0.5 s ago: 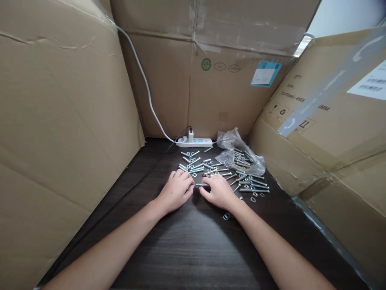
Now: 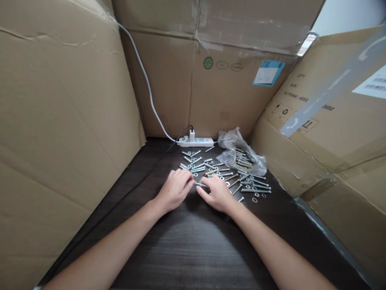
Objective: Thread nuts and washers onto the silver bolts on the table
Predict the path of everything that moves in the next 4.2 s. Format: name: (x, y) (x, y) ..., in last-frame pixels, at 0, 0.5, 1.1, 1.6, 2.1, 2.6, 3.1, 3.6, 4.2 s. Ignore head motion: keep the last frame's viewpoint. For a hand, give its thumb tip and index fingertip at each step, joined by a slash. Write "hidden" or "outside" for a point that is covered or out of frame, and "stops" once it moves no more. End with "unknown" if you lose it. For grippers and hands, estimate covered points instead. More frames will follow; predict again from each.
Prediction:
left hand: (193, 181)/(194, 184) (194, 185)/(194, 183) (191, 188)/(191, 188) (192, 189)/(192, 189) (194, 183)/(194, 187) (196, 185)/(196, 189) stops

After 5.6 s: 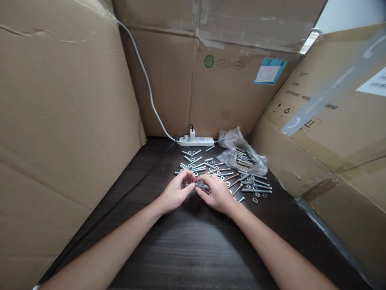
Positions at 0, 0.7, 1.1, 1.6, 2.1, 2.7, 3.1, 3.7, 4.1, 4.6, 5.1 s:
left hand: (194, 184)/(195, 181) (190, 190)/(191, 188) (194, 192)/(195, 188) (195, 190)/(199, 187) (195, 189)/(198, 188) (195, 185)/(197, 187) (194, 182)/(195, 187) (194, 183)/(195, 190) (194, 189)/(197, 183) (195, 189)/(197, 186) (196, 186)/(196, 191)

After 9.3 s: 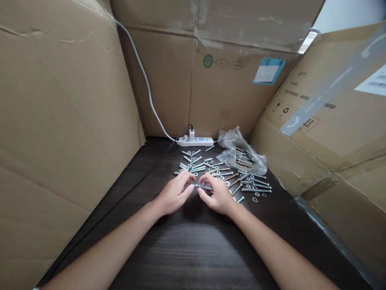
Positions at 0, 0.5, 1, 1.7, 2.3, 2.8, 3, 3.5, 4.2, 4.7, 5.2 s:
silver bolt with sleeve: (204, 187) (204, 188) (204, 187) (204, 188) (204, 188) (202, 181) (231, 159) hidden hidden hidden hidden
silver hex nut: (197, 186) (197, 187) (197, 186) (198, 187) (197, 188) (196, 180) (225, 157) hidden hidden hidden hidden
left hand: (194, 187)/(197, 184) (196, 191)/(197, 186) (196, 191)/(199, 185) (196, 187)/(197, 193) (198, 192)/(198, 190) (192, 186)/(194, 180) (184, 177)/(186, 173) (174, 174)/(177, 172) (177, 178)/(179, 176) stops
right hand: (200, 191)/(200, 186) (201, 192)/(200, 186) (201, 191)/(200, 186) (201, 192)/(200, 187) (202, 191)/(200, 187) (204, 183)/(203, 182) (230, 162)/(228, 160) (245, 157)/(244, 156) (202, 172)/(200, 172) (201, 174)/(200, 172) (199, 176)/(198, 176)

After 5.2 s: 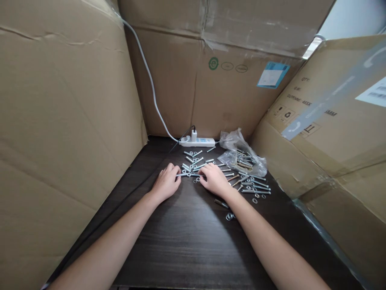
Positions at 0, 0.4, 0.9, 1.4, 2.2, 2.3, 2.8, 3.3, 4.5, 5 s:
silver metal sleeve: (182, 175) (182, 178) (193, 178) (202, 180) (204, 180) (205, 182) (221, 179) (216, 181) stops
long silver bolt: (195, 175) (195, 178) (205, 180) (207, 178) (205, 180) (204, 181) (212, 175) (208, 178) stops
left hand: (179, 177)/(181, 176) (179, 179)/(181, 177) (188, 182)/(191, 181) (194, 183)/(195, 182) (197, 181)/(198, 181) (199, 183)/(200, 181) (194, 187)/(200, 178) (199, 184)/(199, 182) (201, 180)/(203, 181) (196, 186)/(196, 183)
right hand: (201, 177)/(200, 177) (200, 179)/(199, 178) (209, 184)/(205, 182) (208, 182)/(202, 179) (206, 183)/(200, 178) (204, 183)/(200, 182) (209, 177)/(213, 183) (207, 179)/(212, 186) (206, 181)/(206, 185) (206, 181)/(205, 181)

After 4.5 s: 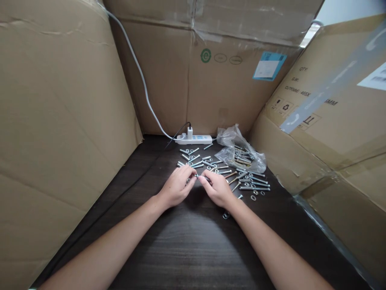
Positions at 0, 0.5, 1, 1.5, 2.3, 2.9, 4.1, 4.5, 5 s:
silver hex nut: hidden hidden hidden hidden hidden (183, 185) (196, 181) stops
left hand: (195, 178)/(197, 179) (191, 184)/(191, 181) (190, 182)/(188, 183) (193, 178)/(195, 180) (194, 180)/(196, 181) (188, 186)/(180, 186) (195, 182)/(194, 182) (194, 186)/(198, 177) (193, 185)/(196, 184)

